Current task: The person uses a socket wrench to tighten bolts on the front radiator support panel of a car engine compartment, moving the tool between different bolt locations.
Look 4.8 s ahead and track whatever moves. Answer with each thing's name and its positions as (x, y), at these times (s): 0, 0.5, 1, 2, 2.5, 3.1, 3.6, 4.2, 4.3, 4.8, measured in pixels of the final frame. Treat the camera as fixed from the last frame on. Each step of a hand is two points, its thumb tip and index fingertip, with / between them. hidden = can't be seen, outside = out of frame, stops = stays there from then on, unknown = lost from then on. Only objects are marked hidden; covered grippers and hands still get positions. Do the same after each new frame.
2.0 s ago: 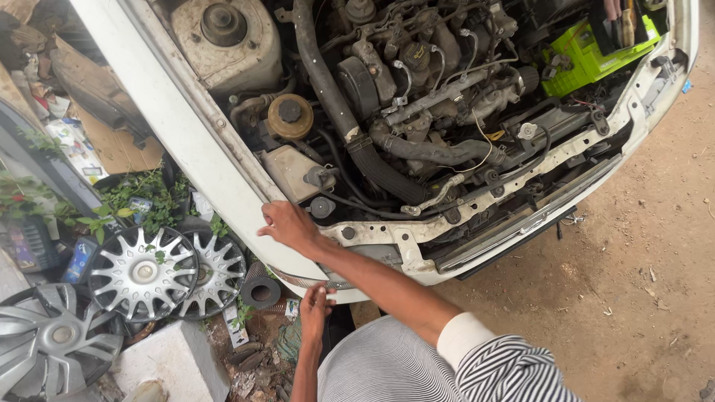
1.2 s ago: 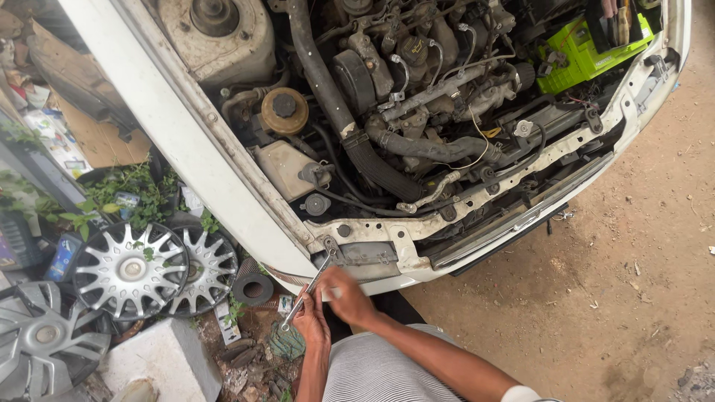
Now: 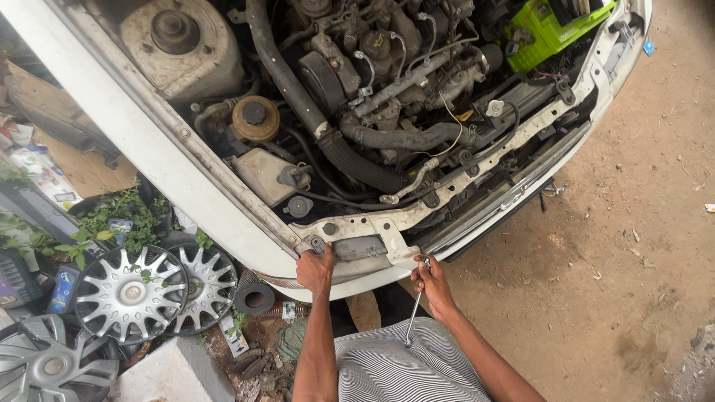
left hand: (331, 244)/(317, 258) (327, 249)/(314, 262) (333, 243)/(320, 229) (326, 234)/(308, 235) (321, 238)/(304, 246) (318, 246)/(296, 244) (319, 235)/(303, 234) stops

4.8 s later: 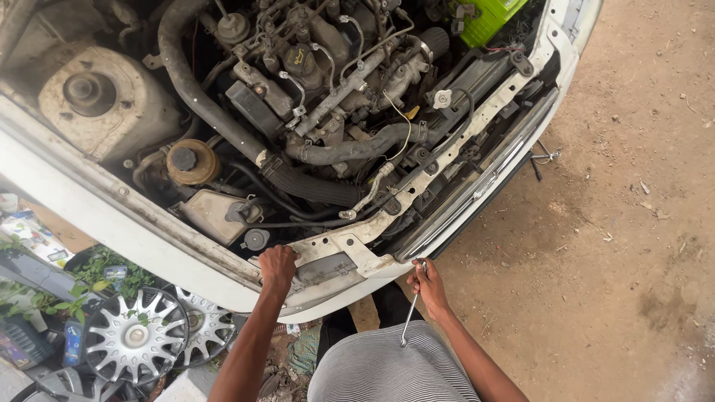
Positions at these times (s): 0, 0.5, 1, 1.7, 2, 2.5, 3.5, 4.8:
silver metal wrench: (413, 303) (398, 297) (352, 299) hidden hidden hidden (343, 285) (321, 300)
left hand: (299, 256)/(286, 260) (292, 244)/(281, 245) (307, 312)/(288, 305) (317, 294)/(279, 261) (315, 291)/(281, 257) (313, 291)/(287, 258) (314, 291)/(288, 260) (326, 321)/(332, 316)
right hand: (418, 264)/(411, 264) (391, 259)/(385, 258) (322, 270)/(325, 267) (314, 268)/(325, 264) (308, 267)/(320, 265) (308, 269)/(317, 265) (302, 272)/(311, 271) (322, 269)/(320, 280)

